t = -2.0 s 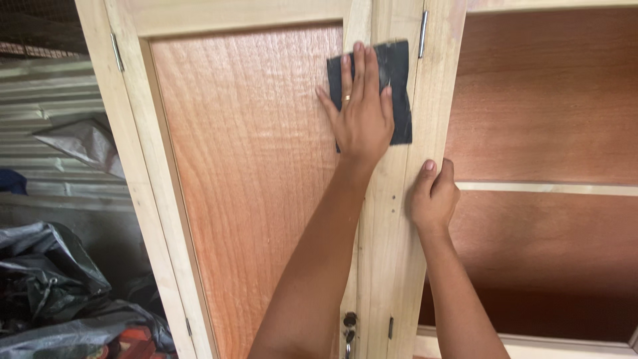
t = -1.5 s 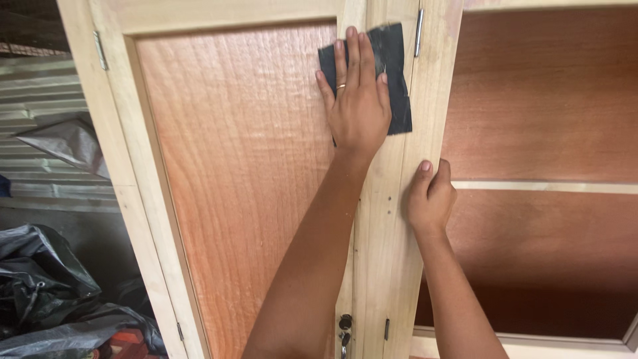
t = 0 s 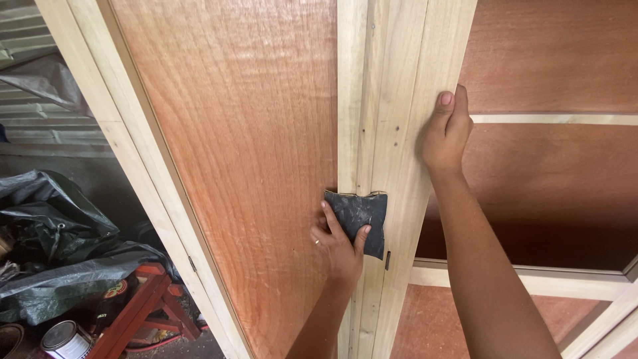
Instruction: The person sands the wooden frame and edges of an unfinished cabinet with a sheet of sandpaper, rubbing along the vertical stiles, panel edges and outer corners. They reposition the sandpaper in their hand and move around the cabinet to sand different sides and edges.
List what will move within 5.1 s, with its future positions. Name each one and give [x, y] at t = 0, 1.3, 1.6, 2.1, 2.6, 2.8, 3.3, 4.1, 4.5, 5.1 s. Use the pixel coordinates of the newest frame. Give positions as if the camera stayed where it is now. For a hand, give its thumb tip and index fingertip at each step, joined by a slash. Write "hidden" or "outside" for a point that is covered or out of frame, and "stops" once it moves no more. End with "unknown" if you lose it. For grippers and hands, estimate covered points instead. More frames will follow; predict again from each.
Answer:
dark gray sandpaper sheet: [359, 221] [375, 174] outside [371, 206] [385, 74] [376, 182] [390, 43] [363, 206] [359, 39] [362, 71]
left hand: [377, 214]/[316, 185] [381, 162]/[355, 129] outside [384, 191]/[356, 156] [395, 64]/[366, 16] [386, 166]/[357, 132] [403, 28]/outside [371, 193]/[355, 157] [375, 36]/outside [372, 68]/[378, 28]
right hand: [449, 86]/[433, 90] [453, 84]/[435, 89] [453, 86]/[437, 82] [457, 82]/[439, 82] [459, 85]/[437, 82] [459, 86]/[439, 82] [459, 87]/[437, 87] [463, 82]/[444, 84] [466, 87]/[446, 91] [466, 86]/[447, 86]

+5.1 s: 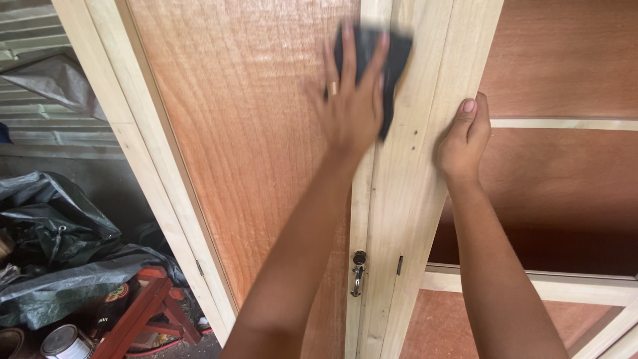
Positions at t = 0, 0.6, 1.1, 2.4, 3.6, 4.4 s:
dark gray sandpaper sheet: [368, 76] [363, 211] [366, 197] [238, 200] [196, 42] [193, 115]
left hand: [378, 72]/[385, 33] [375, 203]/[378, 172] [372, 184]/[353, 157] [239, 203]/[225, 192] [164, 131]/[161, 115] [146, 123]/[150, 111]
right hand: [472, 92]/[453, 91] [476, 88]/[454, 89] [472, 93]/[453, 95] [237, 208]/[264, 168] [179, 22]/outside [179, 92]/[202, 57]

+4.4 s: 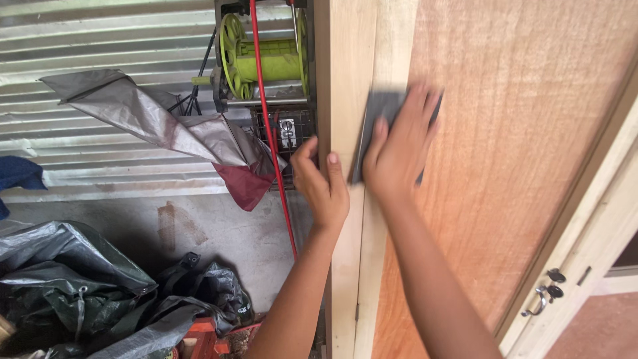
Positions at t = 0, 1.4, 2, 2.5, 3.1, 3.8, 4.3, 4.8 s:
dark gray sandpaper sheet: [395, 136] [400, 192] [416, 95] [398, 86] [371, 140] [373, 132] [373, 275] [384, 141]
left hand: [334, 148]/[316, 135] [331, 156]/[321, 137] [329, 153]/[325, 136] [316, 144]/[325, 121] [299, 151]/[306, 137] [301, 142]/[306, 128] [314, 170]/[322, 160] [300, 197]/[307, 190]
right hand: [382, 113]/[423, 76] [373, 192]/[404, 161] [379, 106]/[407, 62] [353, 102]/[374, 53] [327, 158]/[337, 115] [324, 148]/[336, 100] [325, 276]/[335, 239] [338, 160]/[362, 119]

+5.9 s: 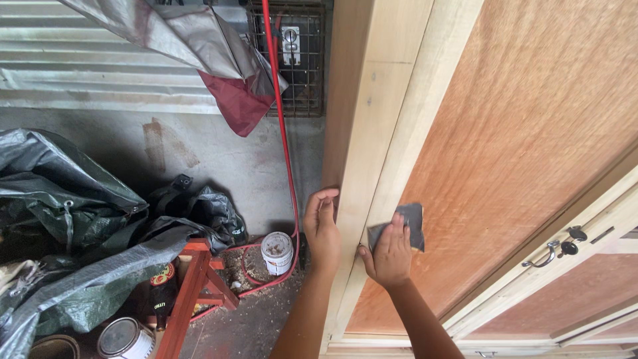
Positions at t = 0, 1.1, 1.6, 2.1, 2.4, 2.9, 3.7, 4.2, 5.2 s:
dark gray sandpaper sheet: [399, 229] [406, 264] [395, 297] [364, 304] [375, 317] [334, 337] [327, 357] [318, 324] [332, 324]
left hand: [327, 194]/[337, 191] [364, 241]/[338, 194] [364, 256]/[348, 207] [360, 253]/[348, 208] [359, 276]/[355, 234] [345, 272]/[354, 249] [337, 277]/[345, 250] [339, 274]/[348, 248] [338, 294]/[342, 246]
right hand: [353, 239]/[384, 208] [403, 274]/[400, 261] [385, 307]/[403, 294] [368, 309]/[366, 291] [378, 318]/[378, 304] [335, 336]/[355, 333] outside [274, 304]/[327, 323] [320, 316]/[356, 325]

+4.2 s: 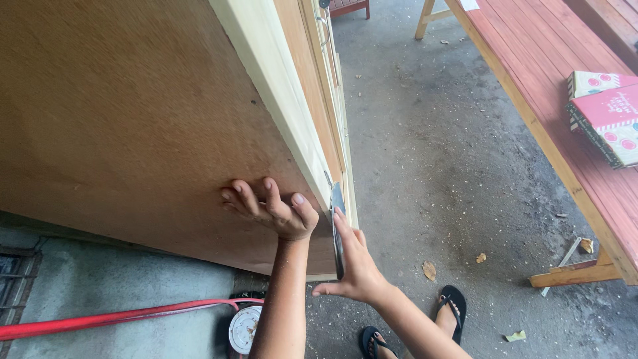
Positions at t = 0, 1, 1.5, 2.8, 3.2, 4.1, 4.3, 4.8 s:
dark gray sandpaper sheet: [338, 231] [335, 219] [332, 190] [337, 217] [336, 223] [335, 225] [333, 221] [334, 217]
left hand: [294, 197]/[268, 178] [316, 198]/[266, 183] [299, 205]/[259, 189] stops
right hand: [316, 292]/[339, 218] [330, 230]/[334, 196] [331, 200]/[331, 180] [342, 214]/[327, 200] [343, 204]/[326, 195] [339, 204]/[326, 196] [340, 203]/[324, 196] [337, 203]/[326, 189]

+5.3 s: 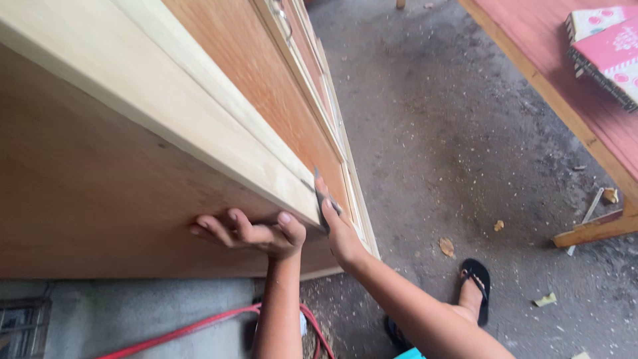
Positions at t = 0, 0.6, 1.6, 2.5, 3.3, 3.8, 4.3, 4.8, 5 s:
dark gray sandpaper sheet: [325, 205] [337, 208] [332, 232] [326, 225] outside [229, 48] [247, 27] [254, 27] [296, 135]
left hand: [277, 216]/[229, 210] [275, 221]/[228, 215] [273, 201]/[243, 189] [277, 193]/[251, 179] [155, 93]/[89, 42] [179, 86]/[97, 29] [189, 75]/[109, 12] [182, 82]/[102, 21] [181, 80]/[100, 20]
right hand: [328, 205]/[320, 187] [333, 201]/[328, 187] [336, 225]/[316, 202] [326, 212]/[308, 183] outside [234, 48]/outside [248, 5]/outside [242, 3]/outside [276, 126]/[260, 81]

